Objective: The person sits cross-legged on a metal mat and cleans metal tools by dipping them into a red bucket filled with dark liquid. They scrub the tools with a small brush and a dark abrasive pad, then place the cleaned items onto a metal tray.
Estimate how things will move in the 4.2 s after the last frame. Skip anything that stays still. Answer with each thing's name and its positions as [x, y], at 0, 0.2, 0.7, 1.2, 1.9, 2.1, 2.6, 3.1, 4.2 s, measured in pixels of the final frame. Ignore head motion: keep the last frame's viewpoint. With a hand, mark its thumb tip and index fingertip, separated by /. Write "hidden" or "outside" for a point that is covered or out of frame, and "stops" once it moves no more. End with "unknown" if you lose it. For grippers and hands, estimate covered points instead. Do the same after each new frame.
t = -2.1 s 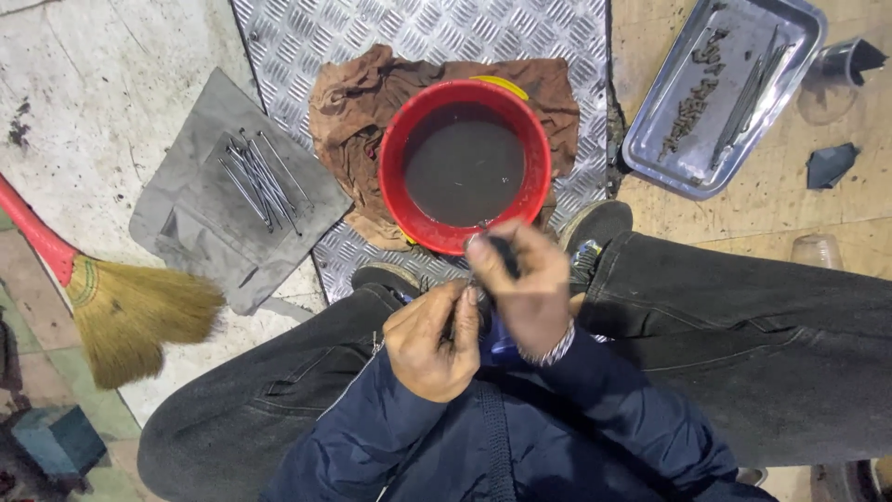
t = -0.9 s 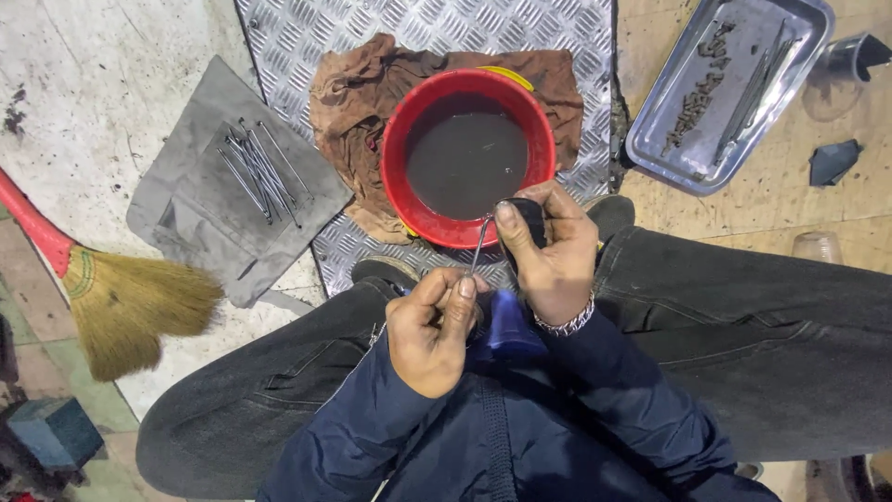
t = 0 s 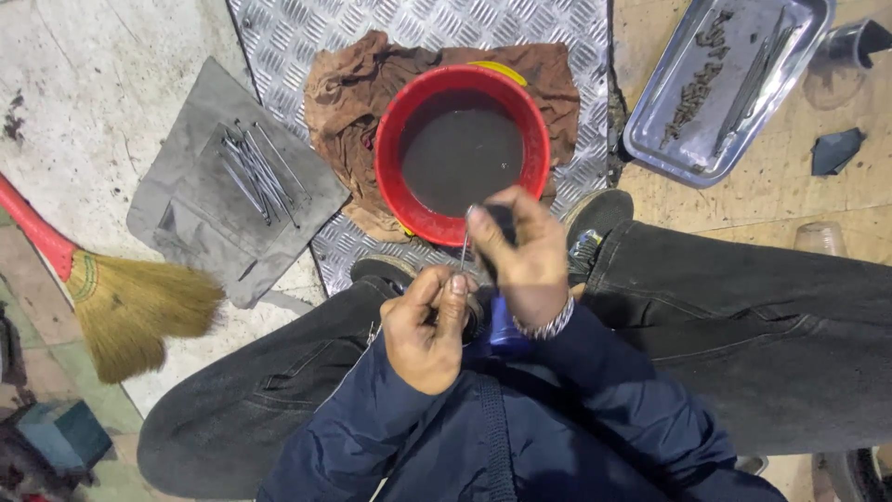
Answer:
thin metal spoke: [463, 255] [464, 257] [462, 253] [459, 256] [453, 254] [454, 252] [447, 196] [442, 152] [459, 227]
small black scrubbing brush: [496, 230] [494, 232] [509, 229] [481, 253] [468, 243] [469, 241] [463, 165] [482, 161] [485, 214]
left hand: [459, 277]/[478, 289] [460, 278]/[477, 291] [452, 276]/[477, 294] [454, 272]/[471, 290] [452, 267]/[469, 292] [450, 264]/[466, 291] [447, 190]/[436, 181] [438, 180]/[447, 188] [456, 237]/[472, 245]
right hand: [470, 213]/[474, 226] [469, 213]/[474, 227] [497, 203]/[494, 208] [452, 244]/[460, 251] [452, 218]/[450, 239] [454, 215]/[449, 238] [471, 165]/[477, 160] [477, 156]/[477, 159] [462, 198]/[464, 201]

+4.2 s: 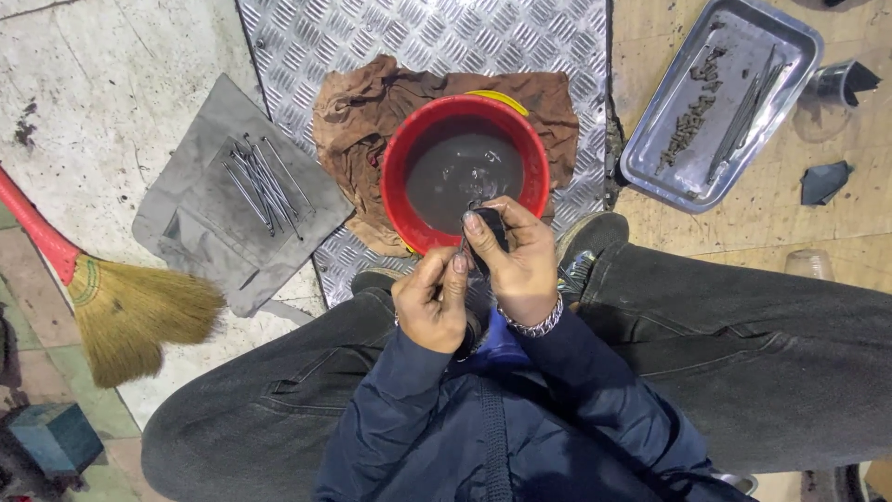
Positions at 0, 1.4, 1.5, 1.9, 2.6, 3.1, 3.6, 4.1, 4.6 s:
left hand: [460, 255]/[474, 262] [465, 254]/[474, 251] [467, 254]/[474, 244] [458, 257]/[475, 267] [453, 258]/[471, 259] [460, 253]/[474, 256] [455, 251]/[461, 244] stops
right hand: [467, 218]/[468, 220] [479, 211]/[478, 207] [474, 218]/[475, 215] [469, 225]/[466, 222] [463, 219]/[467, 219] [460, 209]/[465, 210] [453, 217]/[460, 215] [465, 198]/[466, 202] [455, 218]/[460, 218]

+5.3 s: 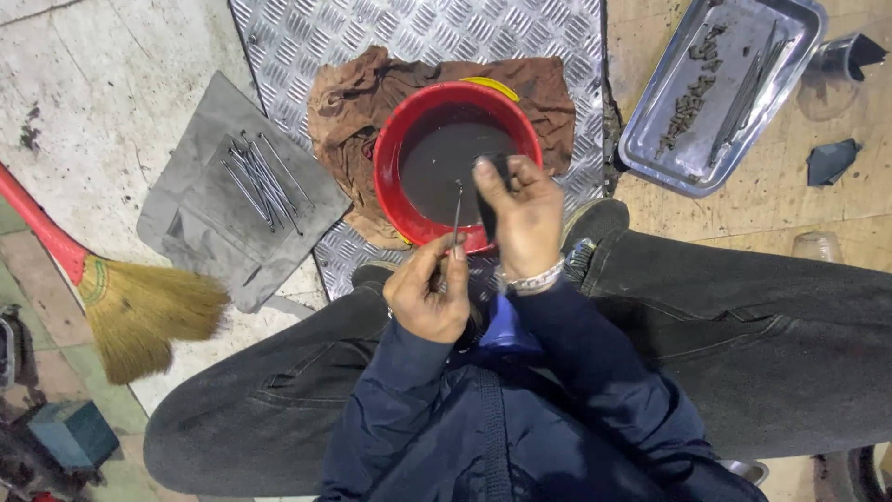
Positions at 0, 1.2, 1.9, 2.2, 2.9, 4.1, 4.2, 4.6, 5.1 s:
thin metal spoke: [457, 220] [410, 198] [419, 180] [464, 138] [491, 182] [444, 154] [445, 154] [451, 140] [450, 143]
small black scrubbing brush: [492, 188] [486, 186] hidden hidden hidden [581, 157] stops
dark folded sandpaper piece: hidden hidden hidden hidden [360, 158] [462, 166] [461, 168] [458, 153] [465, 151]
left hand: [458, 247]/[462, 235] [416, 199]/[412, 197] [399, 170]/[390, 161] [331, 142]/[335, 139] [379, 160]/[367, 144] [443, 187]/[446, 168] [446, 186]/[444, 165] [443, 159]/[441, 150] [458, 159]/[452, 151]
right hand: [481, 160]/[487, 167] [476, 175]/[470, 164] [505, 122]/[512, 114] [483, 172]/[469, 171] [509, 190]/[517, 188] [497, 189]/[491, 185] [496, 190]/[490, 183] [482, 184]/[478, 184] [475, 183]/[471, 193]

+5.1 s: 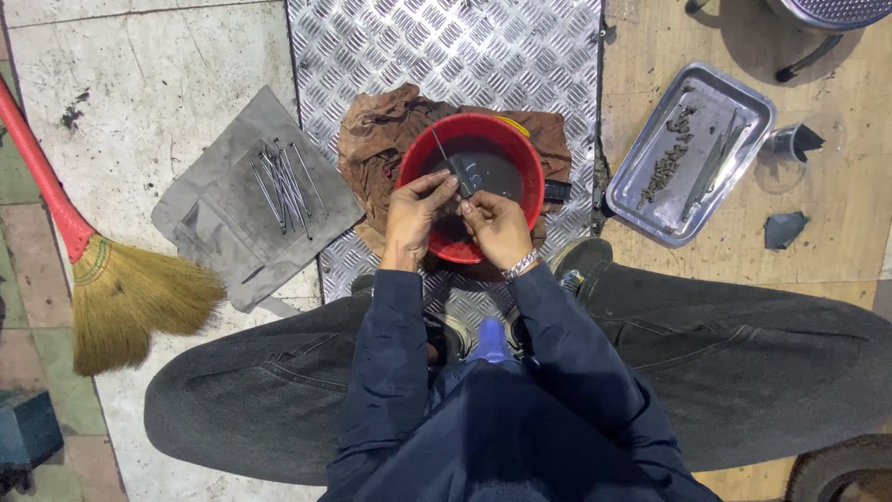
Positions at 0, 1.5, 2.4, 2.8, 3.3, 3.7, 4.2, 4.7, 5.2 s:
thin metal spoke: [450, 169] [456, 168] [462, 213] [448, 176] [461, 212] [464, 216] [462, 217] [453, 214] [449, 179]
left hand: [456, 181]/[450, 177] [466, 176]/[466, 180] [454, 173]/[455, 179] [453, 173]/[453, 180] [457, 174]/[457, 180] [452, 175]/[456, 172] [449, 171]/[449, 167] [438, 174]/[442, 173] [446, 181]/[451, 182]
right hand: [467, 205]/[461, 214] [471, 210]/[468, 215] [475, 247]/[470, 255] [463, 212]/[459, 221] [473, 250]/[471, 254] [479, 259]/[475, 264] [475, 261]/[468, 275] [467, 255]/[468, 261] [458, 228]/[462, 226]

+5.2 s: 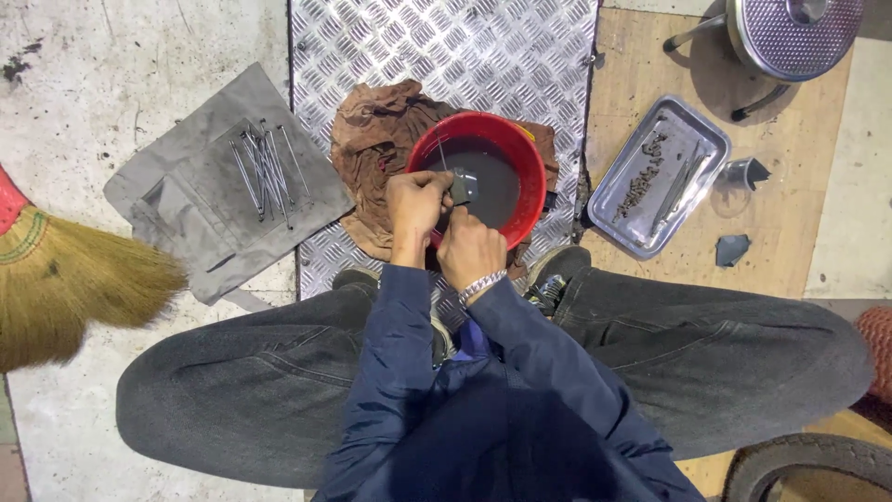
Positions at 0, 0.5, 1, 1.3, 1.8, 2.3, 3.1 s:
thin metal spoke: [449, 177] [454, 210] [457, 196] [444, 161] [457, 194] [459, 195] [452, 198]
dark folded sandpaper piece: [461, 187] [455, 182] [450, 166] [457, 175] [461, 177] [452, 162] [448, 165]
left hand: [445, 179]/[449, 180] [440, 170]/[443, 172] [435, 153]/[438, 153] [444, 165]/[447, 165] [446, 165]/[448, 166] [437, 152]/[439, 155] [436, 152]/[438, 157]
right hand: [456, 225]/[457, 224] [464, 255]/[466, 260] [476, 230]/[469, 236] [457, 202]/[447, 214] [470, 241]/[470, 249] [479, 233]/[473, 240] [467, 234]/[454, 244]

